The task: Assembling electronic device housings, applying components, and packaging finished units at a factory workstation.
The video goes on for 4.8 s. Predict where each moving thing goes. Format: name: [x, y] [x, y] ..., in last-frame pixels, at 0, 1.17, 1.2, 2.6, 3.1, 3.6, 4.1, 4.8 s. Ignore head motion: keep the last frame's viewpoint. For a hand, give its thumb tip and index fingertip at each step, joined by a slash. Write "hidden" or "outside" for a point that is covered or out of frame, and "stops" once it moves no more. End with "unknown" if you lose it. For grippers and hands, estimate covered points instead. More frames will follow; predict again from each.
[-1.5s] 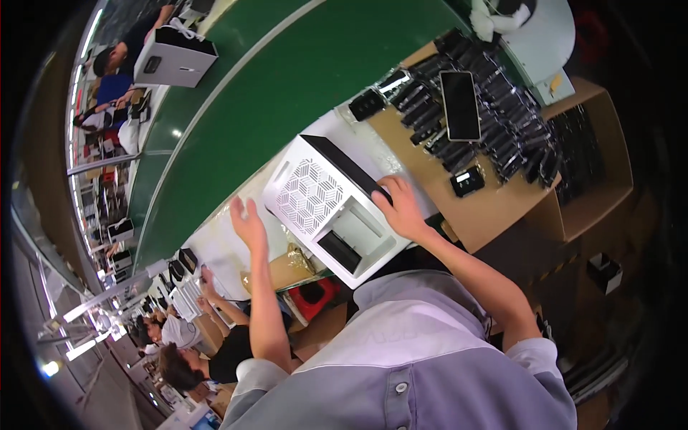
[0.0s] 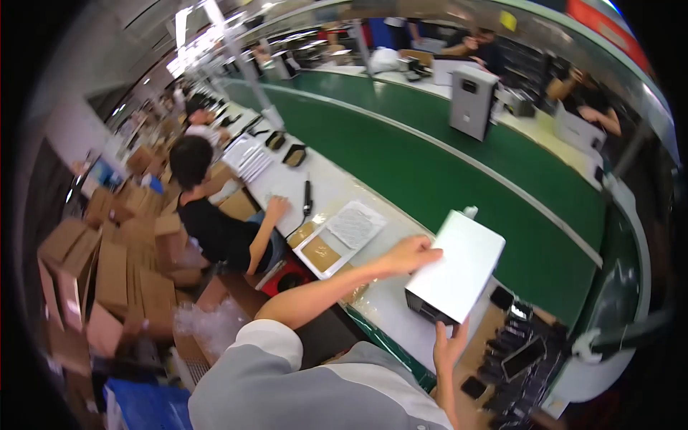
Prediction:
white and black appliance with patterned cover: [455, 269] [540, 129] [542, 137] hidden hidden hidden hidden hidden
left hand: [436, 246]/[432, 249] [541, 113]/[542, 114] [534, 111]/[538, 112] outside outside outside outside unknown
right hand: [438, 326]/[463, 308] [424, 321]/[443, 313] [423, 320]/[442, 311] outside outside outside outside outside

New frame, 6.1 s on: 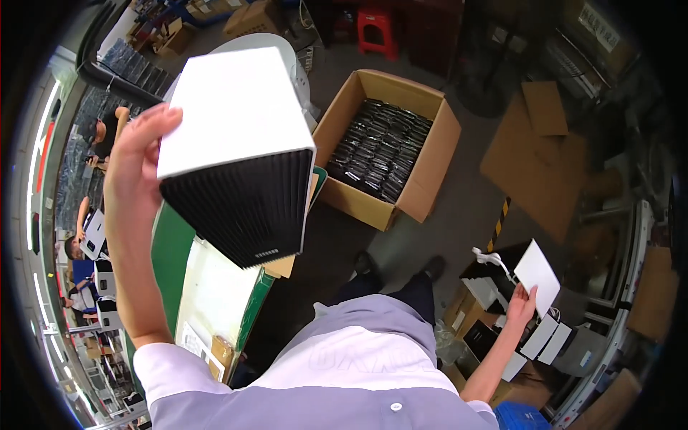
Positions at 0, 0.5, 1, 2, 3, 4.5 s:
white and black appliance housing: [239, 150] [310, 65] [366, 90] [349, 108] stops
white and black appliance housing: [518, 279] [494, 143] [467, 88] [391, 110] [386, 120] [386, 120]
white and black appliance housing: [536, 335] [536, 335] [536, 335] [536, 335] [536, 335] [543, 309]
white and black appliance housing: [503, 359] [503, 359] [503, 359] [503, 359] [503, 359] [491, 347]
left hand: [173, 108]/[179, 104] [276, 12]/[279, 13] [347, 91]/[349, 93] [329, 128]/[324, 130] [455, 238]/[458, 235] [532, 301]/[527, 300]
right hand: [536, 288]/[532, 281] [540, 136]/[526, 132] [487, 87]/[484, 97] [400, 109]/[398, 115] [453, 372]/[450, 371] [489, 344]/[495, 332]

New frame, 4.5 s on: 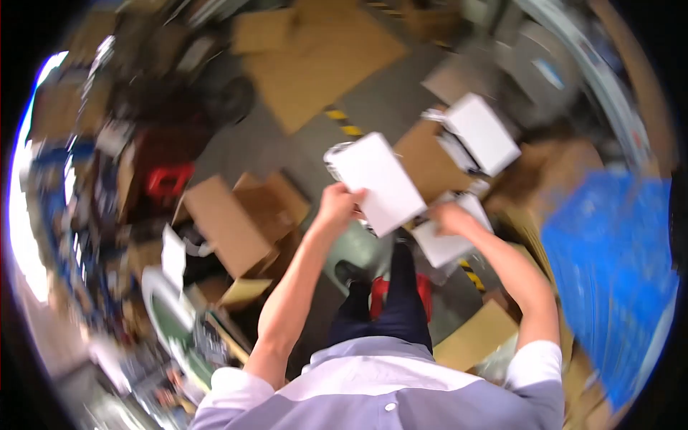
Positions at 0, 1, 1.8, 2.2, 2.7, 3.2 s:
white and black appliance housing: [374, 183] outside [269, 410] stops
white and black appliance housing: [451, 229] [438, 219] [134, 337] [132, 320] [157, 328] [163, 318]
left hand: [365, 188]/[365, 191] outside [287, 406]/[286, 408] [295, 404]/[292, 405] [296, 405]/[288, 410] [293, 402]/[287, 408]
right hand: [437, 236]/[432, 217] [438, 231]/[440, 215] [113, 334]/[113, 322] [124, 327]/[126, 318] [141, 336]/[145, 333] [139, 322]/[144, 318]

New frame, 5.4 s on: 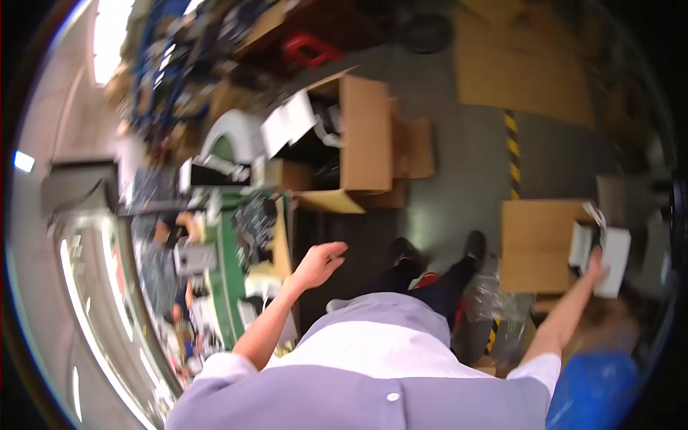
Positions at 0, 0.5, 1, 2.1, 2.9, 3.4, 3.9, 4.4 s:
white and black appliance housing: [599, 256] [594, 245] [494, 158] [203, 123] [202, 127] [192, 121] [157, 199] [157, 199]
left hand: [341, 260]/[344, 247] [335, 277]/[338, 266] [316, 288]/[317, 279] [254, 334]/[253, 332] [258, 328]/[256, 325] [261, 345]/[262, 346] [280, 365]/[277, 370] [285, 359]/[285, 363]
right hand: [604, 258]/[601, 244] [619, 251]/[616, 238] [574, 125]/[565, 116] [177, 122]/[179, 121] [198, 143]/[199, 140] [206, 104]/[199, 109] [160, 159]/[163, 145] [234, 283]/[234, 283]

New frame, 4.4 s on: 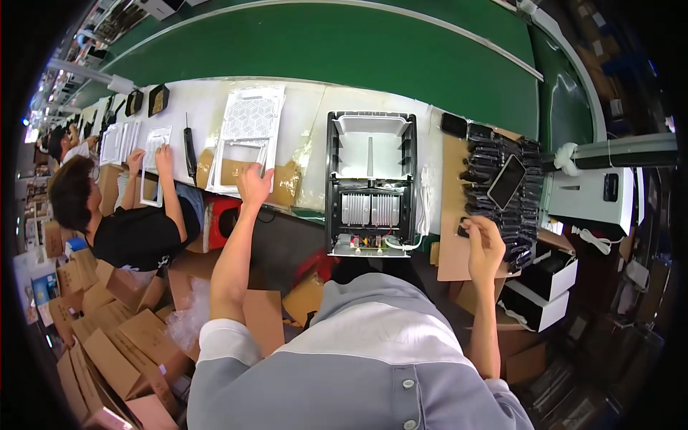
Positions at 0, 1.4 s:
white patterned cover panel: [247, 140] [421, 185]
left hand: [269, 171]/[260, 166] [347, 118]/[346, 99]
right hand: [476, 226]/[475, 219] [451, 242]/[440, 232]

